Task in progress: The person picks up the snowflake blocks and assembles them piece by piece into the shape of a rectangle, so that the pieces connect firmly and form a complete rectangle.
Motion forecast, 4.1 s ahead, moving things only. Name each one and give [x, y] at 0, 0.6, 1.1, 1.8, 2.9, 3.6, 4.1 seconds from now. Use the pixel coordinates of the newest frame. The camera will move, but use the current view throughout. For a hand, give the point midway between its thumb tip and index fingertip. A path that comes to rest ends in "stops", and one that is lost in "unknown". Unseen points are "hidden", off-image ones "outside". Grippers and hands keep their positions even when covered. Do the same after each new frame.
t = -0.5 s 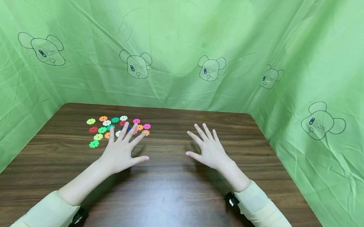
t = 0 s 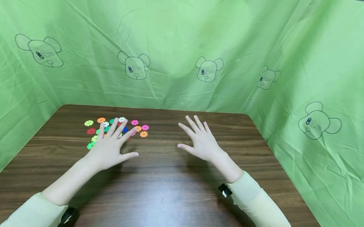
green snowflake block: [90, 146] [90, 146] [90, 146] [93, 143] [93, 144] [98, 135] [116, 125]
orange snowflake block: [144, 134] [144, 134] [144, 134] [144, 134] [150, 139] [163, 131] [177, 124]
left hand: [135, 141] [114, 138] [100, 138] [92, 143] [93, 145] [97, 138] [114, 128]
right hand: [178, 135] [154, 126] [145, 126] [141, 135] [149, 138] [160, 132] [176, 123]

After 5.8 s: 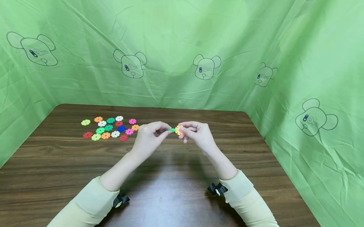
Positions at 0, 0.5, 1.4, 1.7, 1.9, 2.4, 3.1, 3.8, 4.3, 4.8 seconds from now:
green snowflake block: [172, 130] [172, 132] [179, 132] [183, 130] [184, 130] [186, 130] [186, 133] [185, 130] [182, 130] [179, 132]
orange snowflake block: [179, 130] [177, 133] [186, 133] [189, 133] [190, 133] [192, 133] [192, 135] [193, 127] [191, 128] [187, 130]
red snowflake block: [123, 137] [123, 137] [123, 137] [123, 137] [123, 137] [123, 138] [123, 137] [131, 133] [147, 133] [158, 132]
left hand: [170, 131] [170, 133] [149, 132] [133, 132] [127, 132] [122, 138] [122, 139] [131, 132] [146, 132] [157, 131]
right hand: [178, 128] [175, 131] [185, 131] [188, 131] [188, 131] [189, 132] [187, 132] [185, 130] [183, 131] [178, 133]

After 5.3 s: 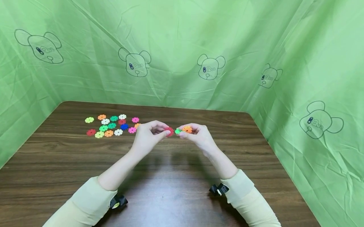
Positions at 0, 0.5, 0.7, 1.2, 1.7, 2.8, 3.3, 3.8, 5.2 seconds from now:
green snowflake block: [178, 131] [178, 131] [177, 132] [176, 133] [178, 133] [191, 132] [190, 131] [192, 131] [184, 131]
orange snowflake block: [187, 130] [187, 130] [186, 130] [185, 131] [187, 131] [199, 130] [198, 130] [199, 131] [193, 130]
red snowflake block: [170, 132] [172, 132] [172, 132] [171, 133] [172, 133] [184, 131] [184, 130] [184, 131] [178, 130]
pink snowflake block: [132, 130] [132, 130] [132, 130] [132, 130] [132, 130] [132, 130] [133, 130] [131, 131] [161, 128]
left hand: [168, 131] [171, 132] [171, 132] [170, 132] [168, 132] [133, 127] [131, 129] [129, 130] [160, 128]
right hand: [178, 132] [177, 133] [176, 133] [175, 134] [177, 133] [189, 131] [189, 131] [187, 133] [180, 127]

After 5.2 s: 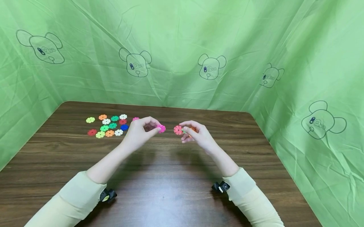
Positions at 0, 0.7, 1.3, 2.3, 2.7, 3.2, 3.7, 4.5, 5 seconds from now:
orange snowflake block: [194, 131] [191, 133] [188, 135] [188, 138] [189, 139] [188, 137] stops
red snowflake block: [178, 130] [174, 132] [174, 135] [175, 137] [176, 137] [175, 135] [175, 136] [176, 136] [175, 133]
pink snowflake block: [162, 129] [167, 131] [168, 133] [168, 136] [169, 135] [169, 134] [168, 134] [169, 134] [169, 130]
left hand: [160, 128] [166, 132] [167, 134] [168, 136] [168, 136] [167, 134] [167, 135] [167, 135] [168, 132]
right hand: [180, 128] [175, 130] [172, 136] [173, 139] [172, 139] [172, 136] stops

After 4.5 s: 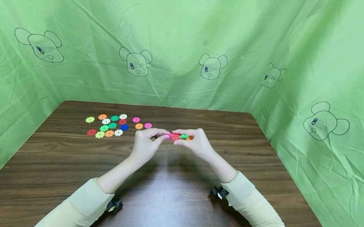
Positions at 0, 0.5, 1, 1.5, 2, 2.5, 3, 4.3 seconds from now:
green snowflake block: [184, 136] [184, 134] [185, 133] [184, 135] [183, 135] [190, 135] [194, 135] [195, 133]
orange snowflake block: [190, 138] [190, 136] [190, 134] [190, 136] [190, 137] [197, 136] [199, 137] hidden
red snowflake block: [176, 137] [176, 134] [177, 132] [176, 136] [176, 135] [182, 136] [187, 135] [190, 134]
pink snowflake block: [171, 136] [171, 132] [169, 131] [170, 134] [169, 134] [175, 135] [180, 132] [183, 132]
left hand: [168, 136] [169, 133] [168, 130] [169, 134] [169, 132] [148, 123] [126, 126] [120, 128]
right hand: [172, 138] [172, 135] [173, 133] [172, 136] [173, 136] [179, 137] [183, 137] [182, 134]

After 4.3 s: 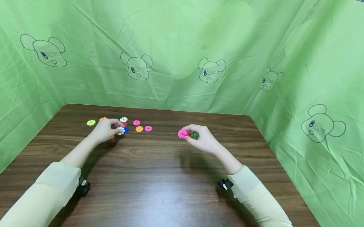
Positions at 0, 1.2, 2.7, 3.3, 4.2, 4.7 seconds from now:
green snowflake block: [195, 135] [188, 133] [182, 138] stops
red snowflake block: [189, 136] [183, 134] [177, 138] stops
pink snowflake block: [183, 134] [176, 131] [170, 136] [170, 135] [172, 138] [171, 138]
white snowflake block: [121, 131] [153, 129] [161, 134] [163, 133] [165, 139] [164, 138]
left hand: [121, 130] [152, 126] [160, 131] [162, 131] [164, 139] [164, 137]
right hand: [181, 136] [174, 132] [168, 138] [168, 137] [170, 141] [169, 142]

